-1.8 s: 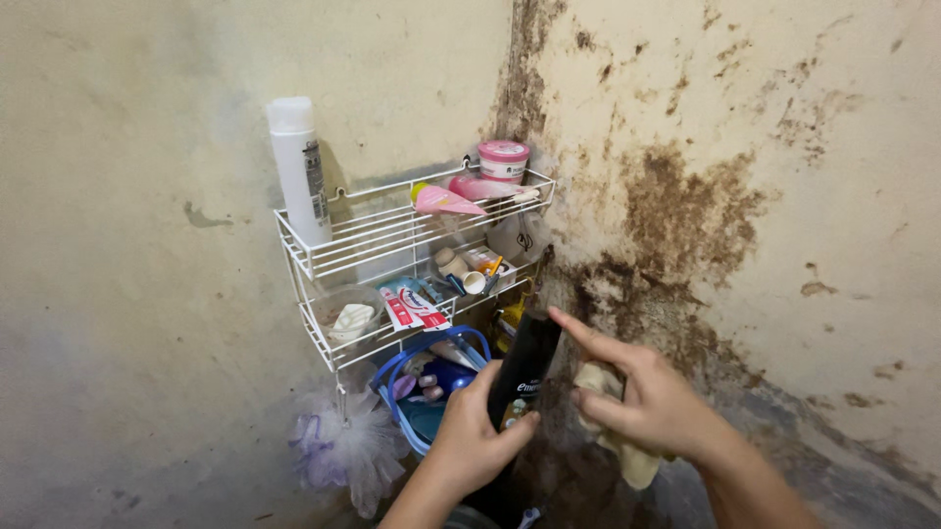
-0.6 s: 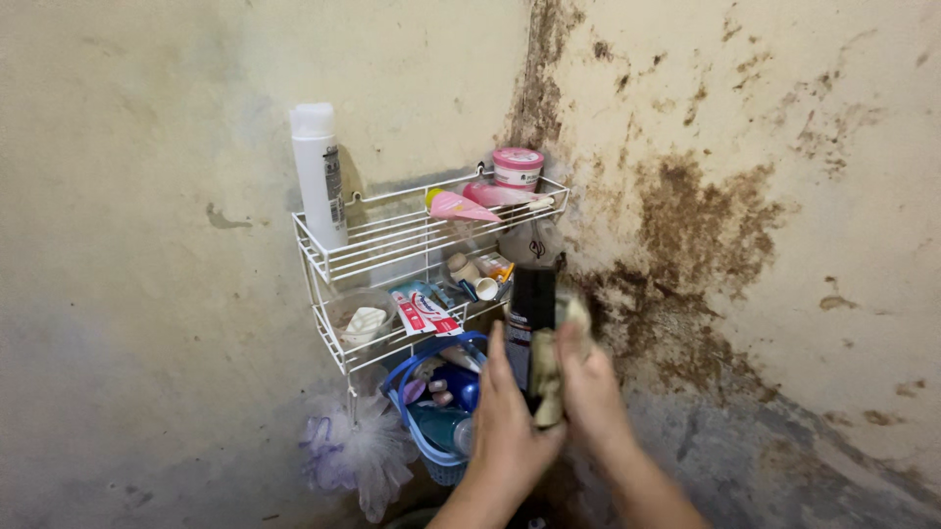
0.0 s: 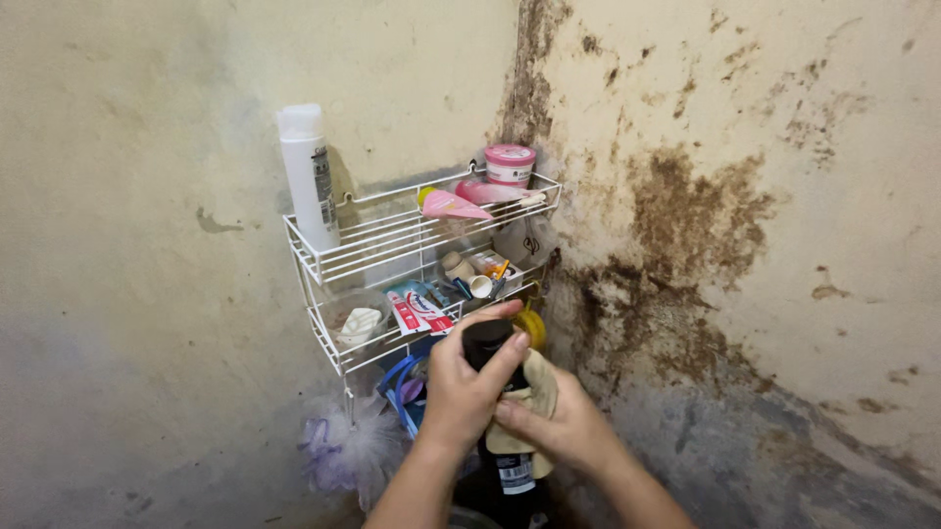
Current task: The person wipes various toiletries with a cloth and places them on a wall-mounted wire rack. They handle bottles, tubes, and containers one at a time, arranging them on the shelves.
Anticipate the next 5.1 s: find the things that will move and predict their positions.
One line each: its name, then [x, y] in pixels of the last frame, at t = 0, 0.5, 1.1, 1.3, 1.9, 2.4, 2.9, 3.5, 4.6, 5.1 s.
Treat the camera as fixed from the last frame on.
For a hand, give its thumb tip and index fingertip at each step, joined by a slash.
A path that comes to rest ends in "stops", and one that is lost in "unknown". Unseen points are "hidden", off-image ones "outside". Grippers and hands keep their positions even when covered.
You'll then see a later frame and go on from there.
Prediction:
black Emeron shampoo bottle: [504, 419] [484, 359] [501, 362] [497, 354] [453, 338] [414, 237] [314, 150] [321, 176] stops
pale yellow cloth: [529, 408] [544, 399] [537, 424] [538, 400] [513, 419] [543, 393] [564, 404] [577, 409] [586, 418] [589, 422]
left hand: [519, 340]/[515, 325] [481, 294]/[466, 291] [521, 334]/[504, 307] [521, 334]/[495, 318] [468, 325]/[441, 304] [455, 226]/[397, 214] [345, 124]/[284, 113] [357, 186]/[266, 131] [440, 389]/[439, 382] [438, 391]/[435, 383]
right hand: [502, 411]/[496, 367] [553, 364]/[524, 379] [535, 378]/[497, 399] [552, 351]/[512, 351] [549, 374]/[513, 363] [563, 348]/[537, 354] [579, 356]/[556, 362] [594, 364]/[569, 369] [599, 378]/[576, 384] [602, 381]/[580, 391]

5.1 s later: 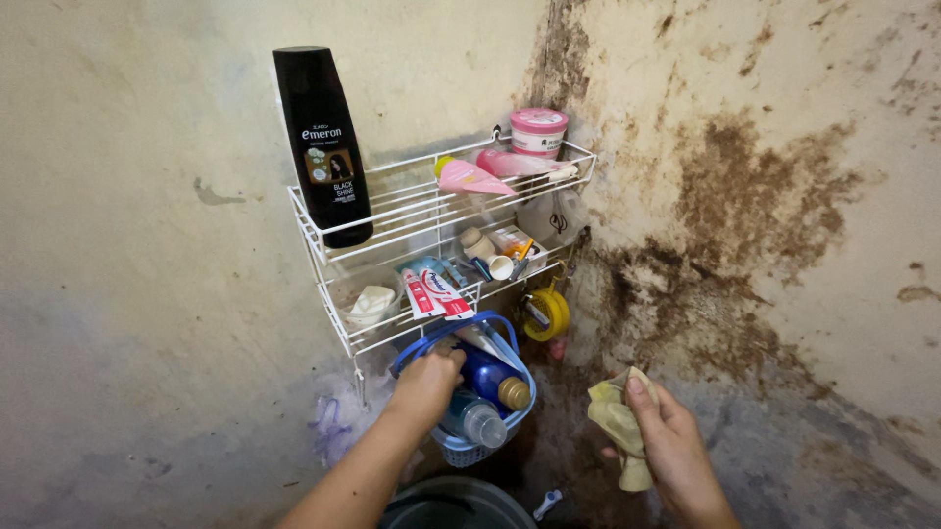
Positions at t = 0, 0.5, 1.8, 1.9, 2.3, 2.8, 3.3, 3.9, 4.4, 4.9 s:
pale yellow cloth: [620, 423] [619, 427] [628, 445] [628, 446] [629, 448] [633, 450] [632, 454] [641, 459] [637, 455] [630, 462]
red toothbrush with head cap: [452, 383] [452, 383] [452, 383] [452, 383] [452, 383] [452, 383] hidden hidden hidden [411, 307]
left hand: [457, 378]/[454, 369] [442, 372]/[438, 335] [365, 292]/[377, 279] [365, 293]/[380, 274] [370, 304]/[371, 281] [396, 330]/[409, 301] [457, 385]/[461, 360] [459, 379]/[463, 360] [453, 365]/[451, 369] [400, 330]/[397, 317]
right hand: [637, 381]/[611, 387] [636, 387]/[613, 385] [646, 402]/[624, 401] [645, 402]/[626, 402] [647, 405]/[631, 402] [653, 407]/[636, 402] [649, 407]/[629, 407] [658, 417]/[641, 411] [658, 414]/[642, 409] [647, 417]/[632, 410]

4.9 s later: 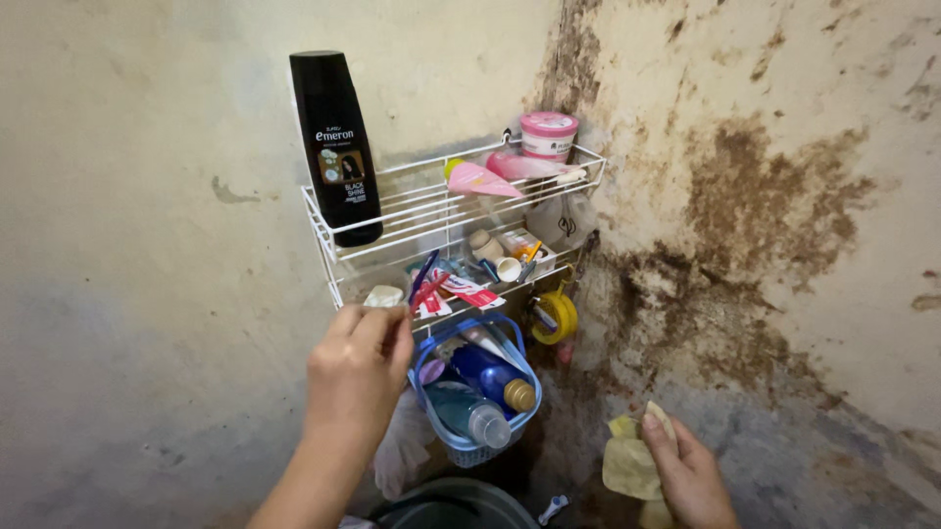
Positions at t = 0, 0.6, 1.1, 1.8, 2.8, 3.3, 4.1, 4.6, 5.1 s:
pale yellow cloth: [634, 463] [646, 467] [642, 468] [658, 477] [650, 324] [625, 435] [618, 424] [605, 399] [656, 357]
white Poise tube: [485, 341] [485, 341] hidden hidden [616, 424] [621, 380] [571, 343] [589, 421] [586, 429]
left hand: [407, 322]/[404, 310] [406, 313]/[406, 303] [477, 361]/[488, 339] [500, 355]/[502, 351] [624, 336]/[621, 331] [599, 331]/[597, 328] [613, 348]/[551, 302] [553, 348]/[601, 358] [613, 397]/[607, 379]
right hand: [651, 418]/[637, 412] [664, 424]/[647, 420] [658, 424]/[640, 420] [676, 436]/[659, 432] [654, 328]/[679, 290] [668, 385]/[654, 356] [598, 432]/[617, 390] [590, 385]/[629, 315] [665, 312]/[617, 321]

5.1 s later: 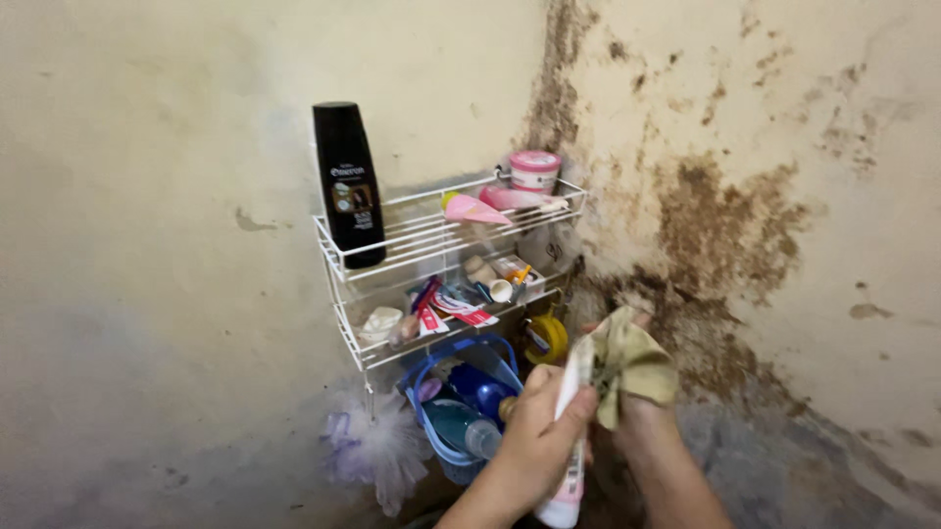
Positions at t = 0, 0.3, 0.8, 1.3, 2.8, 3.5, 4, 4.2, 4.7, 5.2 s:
pale yellow cloth: [629, 364] [560, 432] [560, 424] [593, 440] [620, 461] [617, 467] [577, 413] [538, 419] [579, 445] [578, 397]
white Poise tube: [569, 433] [511, 330] [409, 142] [413, 163] [393, 193] stops
small bottle with purple cap: [429, 388] [429, 388] [429, 388] [429, 388] hidden hidden [504, 348] [521, 359] [549, 386] [532, 380]
left hand: [587, 393]/[583, 381] [541, 328]/[481, 276] [437, 148]/[383, 114] [424, 179]/[397, 108] [451, 378]/[444, 362] [465, 376]/[467, 375] [512, 352]/[501, 340] [539, 359]/[526, 337] [595, 430]/[543, 357] [548, 405]/[511, 373]
right hand: [635, 323]/[595, 333] [552, 377]/[532, 357] [582, 383]/[552, 386] [617, 395]/[586, 401] [645, 419]/[619, 425] [643, 428]/[613, 435] [601, 388]/[593, 358] [548, 385]/[553, 342] [554, 402]/[534, 398] [599, 364]/[580, 336]

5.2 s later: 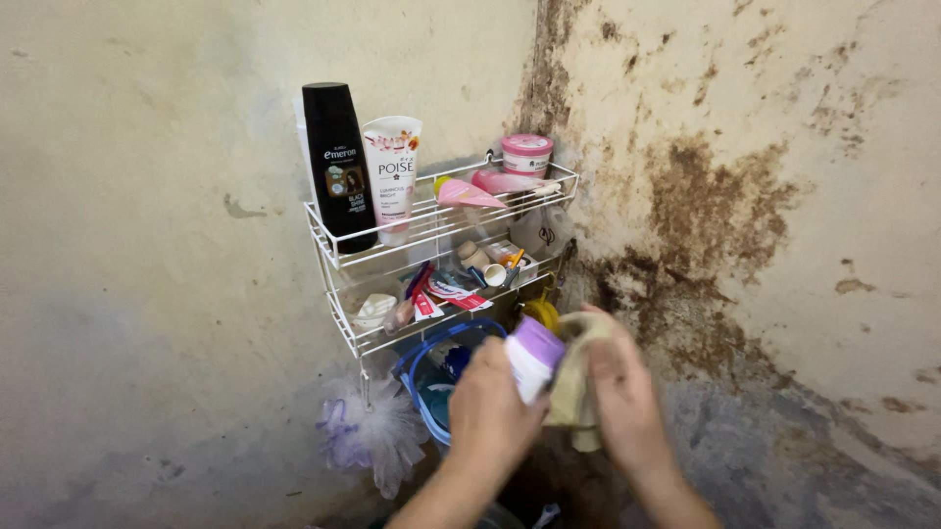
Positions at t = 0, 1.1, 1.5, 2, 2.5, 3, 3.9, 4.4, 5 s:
pale yellow cloth: [575, 379] [561, 211] [424, 112] [405, 124] [516, 89] [603, 205] [522, 234] [579, 287] [548, 333]
small bottle with purple cap: [529, 364] [502, 235] [415, 166] [372, 116] [438, 202] stops
blue Gentle Gen detergent bottle: [459, 361] [459, 361] [459, 361] [459, 361] [459, 361] [459, 361] [459, 361] [459, 361] [480, 366]
left hand: [545, 388]/[509, 358] [454, 315]/[449, 290] [398, 349]/[400, 339] [382, 362]/[386, 356] [422, 361]/[422, 351] [414, 270]/[380, 240] [445, 315]/[432, 292] [438, 395]/[440, 370] [461, 455]/[465, 397]
right hand: [596, 347]/[577, 320] [532, 207]/[538, 173] [405, 110]/[431, 66] [398, 128]/[397, 109] [504, 36]/[508, 53] [573, 178]/[569, 170] [499, 201]/[496, 186] [561, 253]/[559, 227] [500, 418]/[512, 381]

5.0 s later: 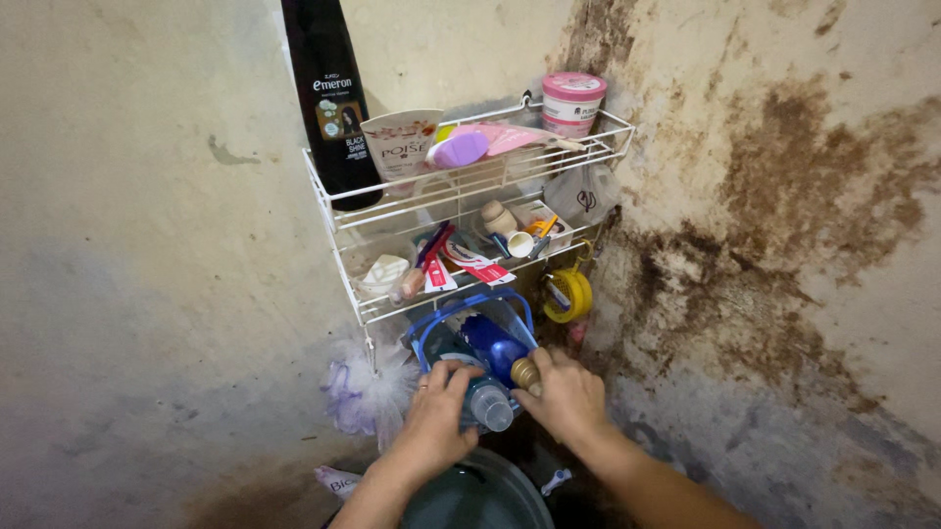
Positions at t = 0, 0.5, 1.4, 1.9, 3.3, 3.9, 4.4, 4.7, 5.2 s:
pale yellow cloth: [579, 310] [547, 348] [666, 270] [748, 323] [601, 131] [689, 181] [612, 279] [579, 258] [644, 286]
blue Gentle Gen detergent bottle: [497, 350] [498, 324] [640, 310] [691, 420] [418, 318] [422, 302] [443, 306] [442, 298] [513, 275]
pink and white jar: [572, 103] [572, 103] [572, 103] [572, 103] [563, 96] [670, 77] [595, 213] [560, 193] [563, 190]
left hand: [471, 431]/[479, 371] [473, 419]/[477, 371] [633, 357]/[581, 249] [687, 442]/[664, 335] [470, 343]/[387, 273] [470, 328]/[386, 268] [488, 333]/[405, 261] [491, 325]/[403, 251] [548, 296]/[474, 233]
right hand: [516, 394]/[532, 355] [526, 342]/[537, 311] [716, 229]/[709, 193] [731, 241]/[679, 266] [563, 116]/[572, 70] [657, 121]/[702, 58] [582, 240]/[603, 200] [561, 219]/[571, 178] [597, 238]/[593, 204]

